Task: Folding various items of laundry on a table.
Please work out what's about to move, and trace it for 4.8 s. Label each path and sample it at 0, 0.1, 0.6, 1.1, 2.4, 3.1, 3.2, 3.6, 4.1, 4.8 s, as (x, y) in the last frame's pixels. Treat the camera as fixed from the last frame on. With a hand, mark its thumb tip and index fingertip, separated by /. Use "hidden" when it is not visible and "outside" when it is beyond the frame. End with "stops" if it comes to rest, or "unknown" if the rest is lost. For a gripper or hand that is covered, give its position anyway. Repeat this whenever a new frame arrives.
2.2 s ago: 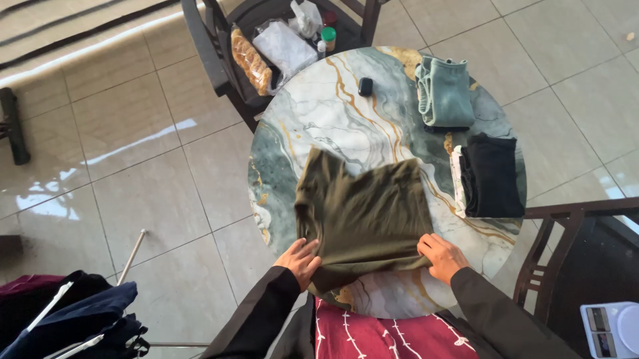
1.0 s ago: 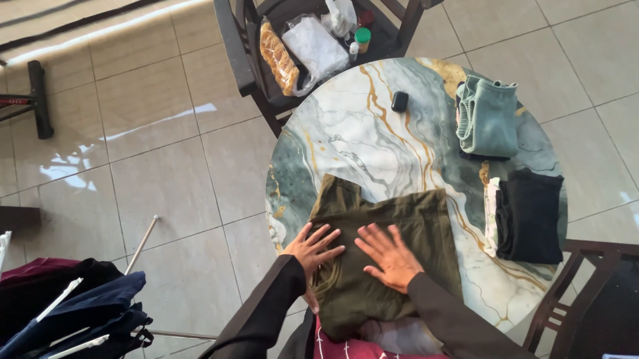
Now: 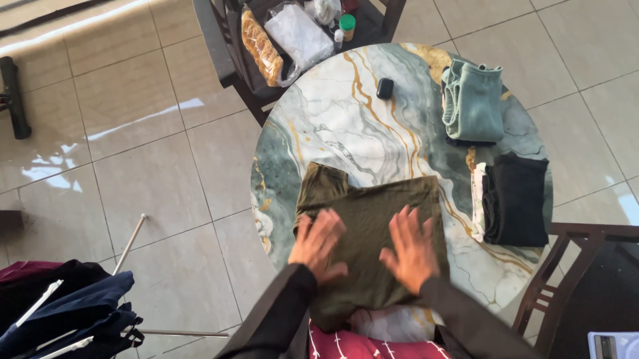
olive green T-shirt: (369, 243) (369, 243) (373, 258) (376, 231) (371, 241) (359, 251) (356, 253) (349, 257) stops
left hand: (342, 263)/(329, 216) (338, 300)/(349, 255) (319, 313)/(334, 294) (309, 240)/(308, 254) (333, 275)/(337, 266) (343, 280)/(345, 263) (341, 277)/(343, 258) (345, 281)/(328, 242) (345, 281)/(324, 241) (316, 272)/(303, 249)
right hand: (380, 253)/(395, 217) (378, 293)/(381, 255) (440, 301)/(431, 286) (442, 234)/(440, 232) (388, 283)/(383, 262) (348, 249)/(351, 238) (349, 243)/(355, 235) (338, 252)/(339, 233) (349, 236)/(351, 225) (336, 233)/(324, 221)

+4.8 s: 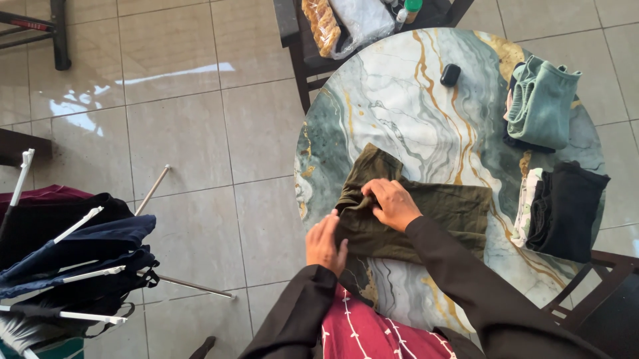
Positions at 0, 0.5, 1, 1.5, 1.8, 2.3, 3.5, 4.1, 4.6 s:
olive green T-shirt: (411, 219) (416, 215) (415, 213) (414, 219) (410, 221) (411, 238) (411, 235) stops
left hand: (346, 243)/(339, 217) (345, 245)/(363, 227) (349, 254)/(363, 240) (355, 199)/(347, 175) (353, 183)/(343, 167) (340, 226)/(347, 219) (355, 241)/(365, 231) (363, 224)/(358, 216) (362, 221)/(358, 214)
right hand: (375, 207)/(367, 192) (396, 240)/(381, 232) (401, 259)/(386, 242) (454, 202)/(455, 180) (454, 202)/(457, 194) (470, 251)/(460, 232) (393, 247)/(400, 213) (379, 241)/(387, 243) (384, 241)/(394, 236)

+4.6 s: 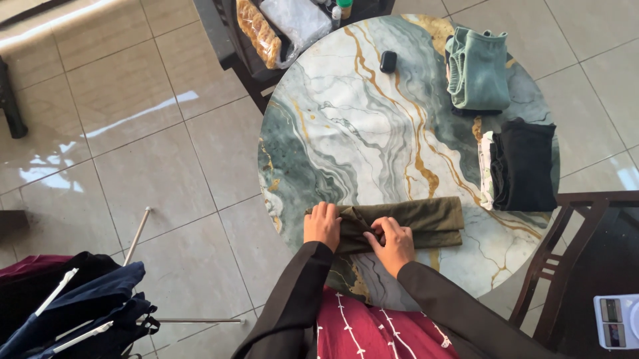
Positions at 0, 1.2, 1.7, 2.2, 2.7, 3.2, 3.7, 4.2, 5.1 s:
olive green T-shirt: (387, 221) (397, 246) hidden hidden hidden hidden hidden hidden (419, 294)
left hand: (341, 220)/(336, 215) (371, 264)/(340, 219) outside outside outside unknown
right hand: (366, 235)/(374, 228) (409, 254)/(424, 204) (285, 327)/(258, 295) outside outside unknown

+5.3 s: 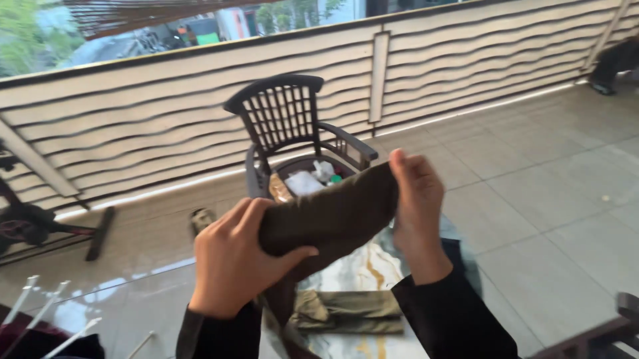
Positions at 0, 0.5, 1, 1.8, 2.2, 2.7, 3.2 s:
olive green shorts: (315, 229) (376, 229) (376, 246) (378, 246) (370, 236) (366, 237) (354, 216)
left hand: (310, 245)/(273, 212) (305, 224)/(303, 217) (371, 216)/(367, 207) (346, 244)/(333, 233) (344, 218)/(337, 199) (336, 215)/(323, 217) (342, 220)/(344, 203)
right hand: (396, 156)/(394, 173) (513, 189)/(507, 205) (448, 221)/(459, 207) (422, 212)/(417, 211) (414, 214)/(412, 192) (377, 207)/(376, 203) (345, 197)/(343, 184)

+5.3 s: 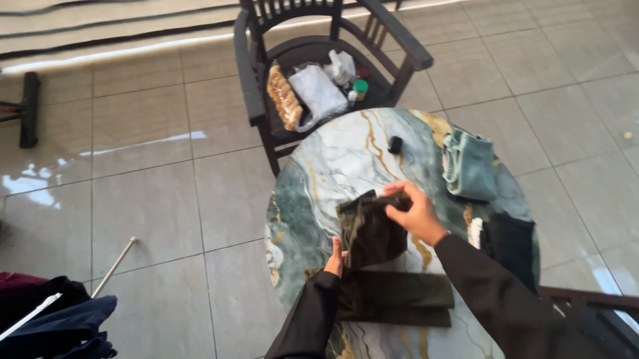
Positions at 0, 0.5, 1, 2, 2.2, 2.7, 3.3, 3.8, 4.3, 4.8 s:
olive green shorts: (373, 229) (361, 221) (355, 221) (367, 226) (365, 233) (389, 229) (401, 305) (406, 303) (408, 296) (407, 302)
left hand: (339, 239)/(357, 251) (345, 249)/(344, 248) (334, 238)/(330, 233) (356, 232)/(349, 215) (349, 228)/(334, 215) (378, 244)/(372, 218) (395, 312)/(380, 312) (394, 310)/(388, 291) (391, 304)/(385, 277) (400, 323)/(399, 284)
right hand: (388, 210)/(384, 196) (357, 177)/(361, 166) (353, 213)/(372, 195) (384, 211)/(387, 208) (377, 221)/(381, 207) (407, 220)/(397, 217) (415, 301)/(428, 304) (415, 315)/(430, 327) (422, 305)/(438, 300) (415, 315)/(427, 286)

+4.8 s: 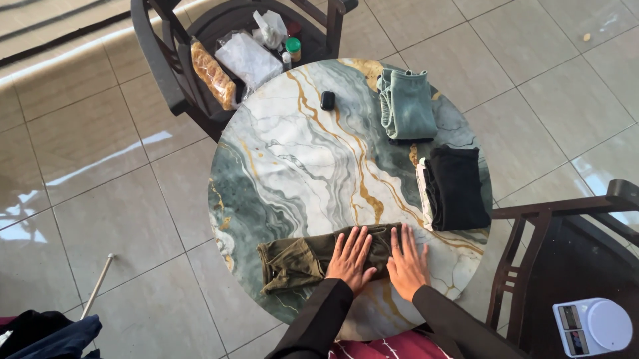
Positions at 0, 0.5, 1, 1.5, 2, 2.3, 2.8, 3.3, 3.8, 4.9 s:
olive green T-shirt: (323, 257) (328, 265) (295, 278) (277, 273) (281, 244) (278, 240) (301, 253) (320, 195) (358, 120) (350, 109)
olive green shorts: (379, 249) (382, 249) (303, 255) hidden hidden hidden hidden hidden hidden hidden
left hand: (377, 271)/(368, 235) (374, 267)/(367, 234) (321, 286)/(317, 260) (282, 278)/(272, 279) (306, 265)/(288, 235) (301, 268)/(285, 237) (300, 265)/(285, 235) (308, 202)/(322, 196) (335, 112)/(333, 114) (286, 167)/(274, 162)
right hand: (391, 260)/(397, 230) (384, 255)/(390, 248) (307, 289)/(322, 266) (297, 275)/(291, 251) (302, 276)/(290, 242) (299, 270)/(292, 236) (319, 256)/(338, 240) (333, 254)/(314, 226) (390, 252)/(382, 233) (364, 234)/(356, 219)

